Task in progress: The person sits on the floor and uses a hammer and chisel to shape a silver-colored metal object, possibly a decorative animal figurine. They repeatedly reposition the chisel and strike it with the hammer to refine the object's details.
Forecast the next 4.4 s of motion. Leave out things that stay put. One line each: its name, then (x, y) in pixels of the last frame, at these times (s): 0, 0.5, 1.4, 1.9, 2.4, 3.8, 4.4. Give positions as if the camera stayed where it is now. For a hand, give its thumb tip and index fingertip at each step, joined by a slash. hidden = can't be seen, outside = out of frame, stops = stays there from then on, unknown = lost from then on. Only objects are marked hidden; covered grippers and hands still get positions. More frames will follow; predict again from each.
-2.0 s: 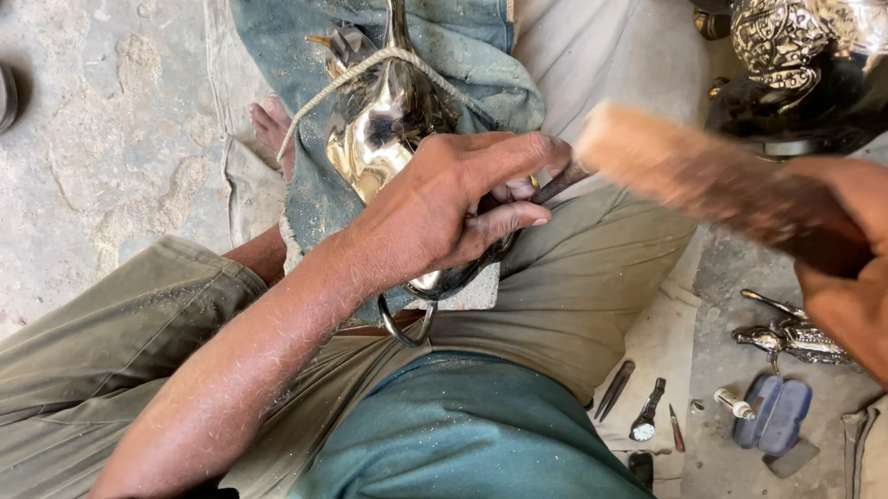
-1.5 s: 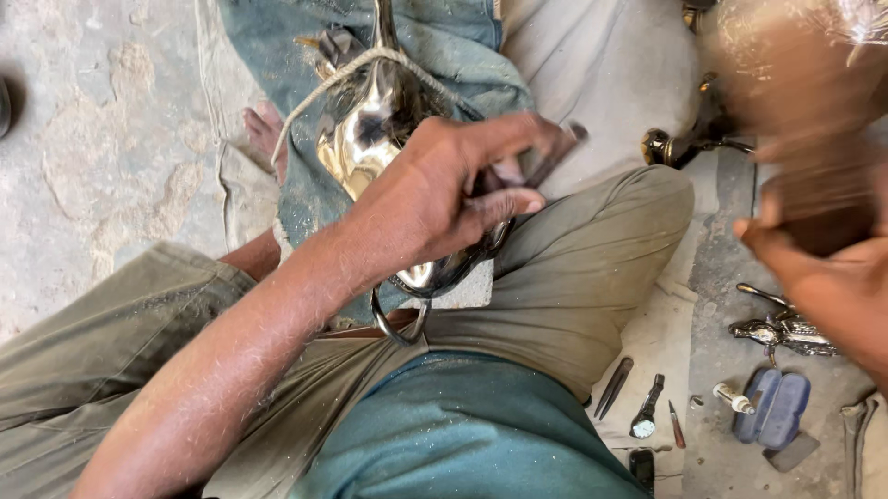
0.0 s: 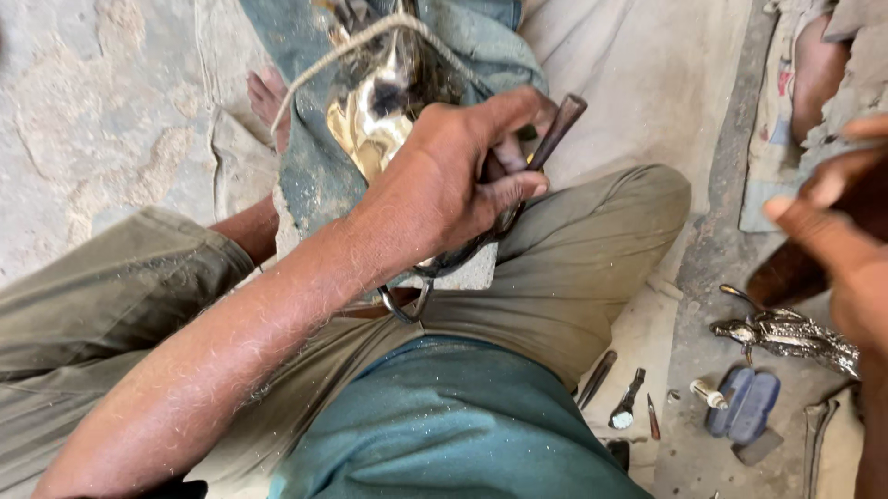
steel chisel: (549, 141) (554, 148) (538, 146) (525, 148) (535, 152) (546, 184) (559, 204)
wooden mallet stick: (826, 238) (746, 115) (729, 111) (684, 135) (753, 121) (784, 271) (767, 281)
left hand: (546, 189)/(550, 125) (555, 192)/(562, 122) (530, 185)/(539, 131) (518, 183)/(519, 132) (520, 186)/(532, 134) (521, 210)/(552, 168) (519, 222)/(556, 192)
right hand: (763, 199)/(813, 148) (801, 142)/(820, 114) (744, 202)/(752, 191) (742, 181)/(767, 140) (745, 215)/(748, 170) (696, 265)/(727, 244) (672, 281)/(693, 262)

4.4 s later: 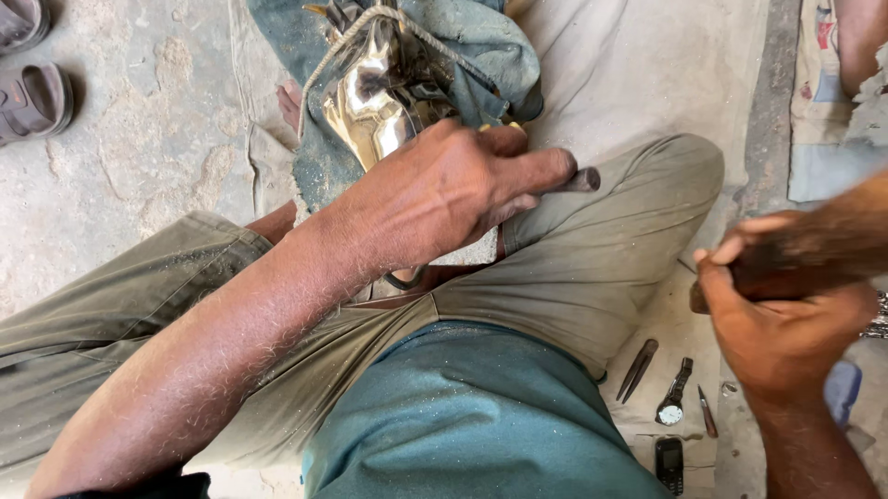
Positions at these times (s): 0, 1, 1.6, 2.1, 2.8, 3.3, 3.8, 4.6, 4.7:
steel chisel: (569, 182) (547, 177) (545, 179) (544, 178) (543, 176) (536, 175) (533, 172) (530, 185) (529, 183)
wooden mallet stick: (819, 249) (672, 207) (663, 214) (663, 197) (681, 192) (762, 193) (754, 206) (684, 188) (746, 189)
left hand: (530, 204)/(565, 170) (526, 202)/(557, 155) (518, 195)/(557, 155) (518, 200)/(549, 148) (500, 195)/(534, 153) (485, 207)/(526, 156) (502, 208)/(523, 161) (488, 214)/(526, 161) (494, 210)/(522, 166)
right hand: (710, 259)/(731, 236) (681, 259)/(699, 241) (681, 255)/(700, 233) (687, 251)/(704, 218) (678, 240)/(700, 212) (672, 245)/(689, 210) (660, 236)/(683, 206) (665, 244)/(674, 208) (664, 245)/(677, 212)

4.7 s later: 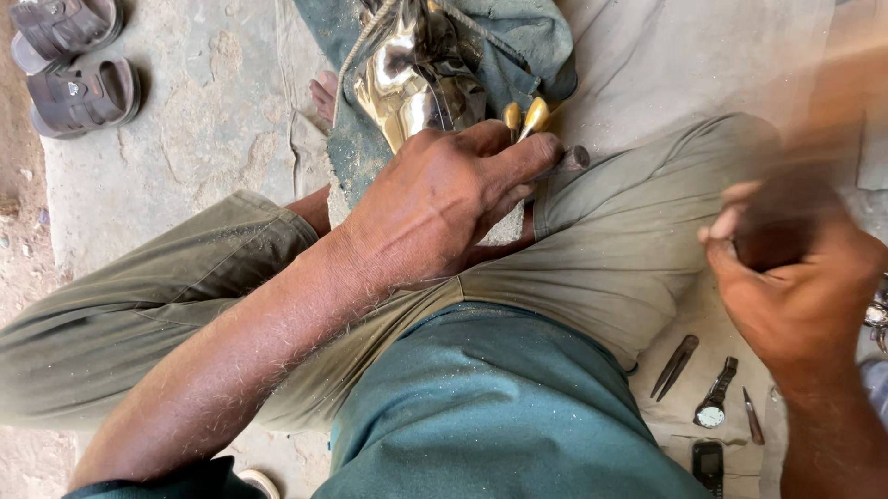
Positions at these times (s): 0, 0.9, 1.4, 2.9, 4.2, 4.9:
steel chisel: (561, 165) (553, 171) (539, 168) (439, 204) (538, 124) (547, 142)
wooden mallet stick: (805, 173) (787, 174) (666, 184) (608, 66) (815, 149) (810, 162)
shiny metal cow figurine: (423, 108) (423, 108) (423, 108) (432, 108) (402, 82) (402, 82)
left hand: (524, 194)/(553, 147) (519, 210)/(546, 155) (521, 202)/(538, 154) (509, 188)/(469, 169) (510, 163)/(530, 103) (475, 227)/(541, 120)
right hand: (708, 235)/(723, 199) (721, 227)/(731, 225) (716, 232)/(736, 219) (546, 126)/(568, 73) (731, 191)/(753, 157) (736, 226)/(752, 187)

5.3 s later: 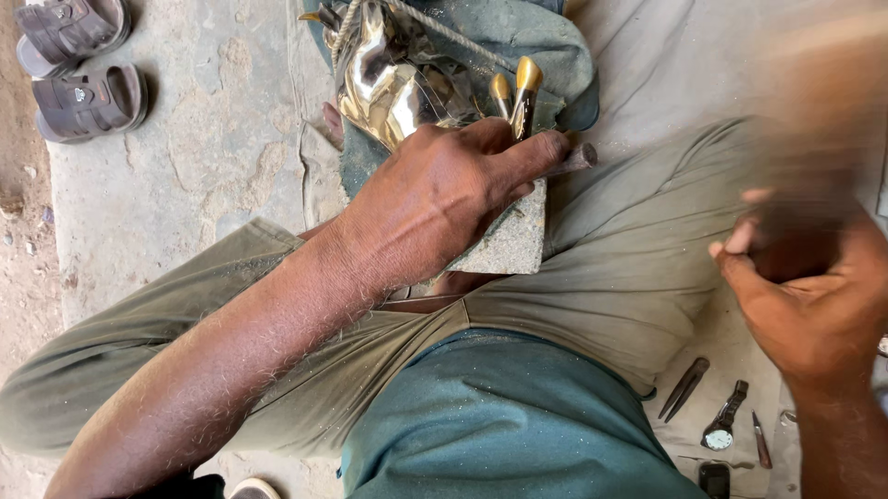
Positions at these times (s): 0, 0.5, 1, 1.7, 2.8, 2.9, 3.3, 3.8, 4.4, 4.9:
steel chisel: (565, 162) (570, 160) (570, 166) (577, 180) (598, 193) (600, 198) (601, 190) (609, 200) (604, 195) (483, 121)
wooden mallet stick: (819, 159) (823, 221) (830, 245) (693, 201) (877, 305) (768, 244) (880, 291) outside (763, 225) (826, 166)
left hand: (523, 187)/(562, 144) (529, 179)/(558, 140) (534, 191)/(567, 143) (535, 198)/(565, 163) (544, 170)/(606, 163) (547, 174)/(606, 165) (551, 171)/(615, 161) (557, 187)/(617, 169) (561, 178)/(613, 156) (499, 165)/(470, 133)
right hand: (736, 253)/(758, 216) (719, 248)/(742, 230) (724, 247)/(740, 216) (714, 268)/(737, 238) (731, 293)/(770, 297) (733, 299)/(767, 297) (726, 282)/(760, 279) (750, 297)/(797, 294) (733, 295)/(762, 277) (730, 272)/(767, 198)

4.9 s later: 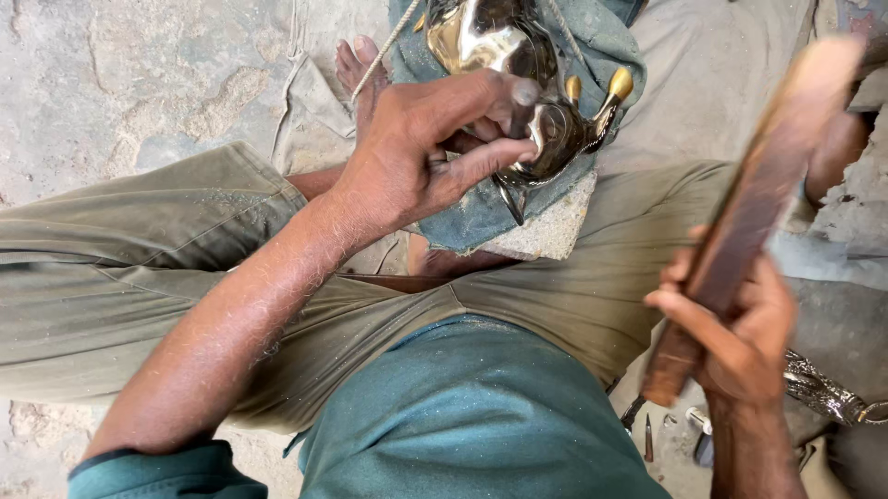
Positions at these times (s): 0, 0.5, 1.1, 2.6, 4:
steel chisel: (519, 111) (492, 124) (501, 161) (478, 137) hidden
wooden mallet stick: (749, 222) (862, 123) (682, 119) (689, 94) (662, 168)
left hand: (521, 157)/(503, 119) (508, 158)/(483, 128) (519, 186)/(500, 156) (499, 168)/(484, 134) (496, 178)/(488, 157)
right hand: (668, 294)/(702, 239) (793, 214)/(802, 198) (783, 146)/(800, 76) (777, 176)/(774, 108) (776, 228)/(776, 155)

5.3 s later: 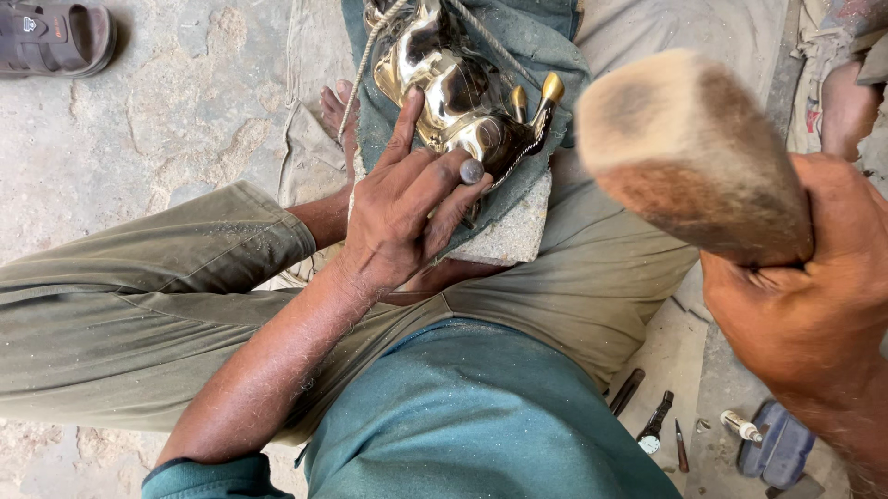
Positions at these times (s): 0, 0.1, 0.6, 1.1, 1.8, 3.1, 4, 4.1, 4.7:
steel chisel: (470, 173) (478, 171) (522, 160) (550, 196) (529, 202) (523, 134) (561, 152) stops
wooden mallet stick: (701, 164) (600, 196) (773, 202) (686, 227) (629, 210) (587, 216) (728, 136) (702, 162) (730, 283)
left hand: (476, 183)/(466, 166) (473, 190)/(468, 175) (510, 192)/(518, 158) (501, 197)/(553, 176) (507, 187)/(534, 191) (515, 178)/(523, 129) (551, 187)/(565, 137) (548, 187)/(562, 134) (538, 182)/(559, 126)
right hand: (717, 222)/(731, 170) (729, 234)/(733, 171) (670, 261)/(689, 237) (679, 267)/(717, 253) (660, 270)/(668, 243) (548, 224)/(566, 206) (717, 230)/(717, 224) (715, 238)/(714, 231) (692, 266)/(686, 261)

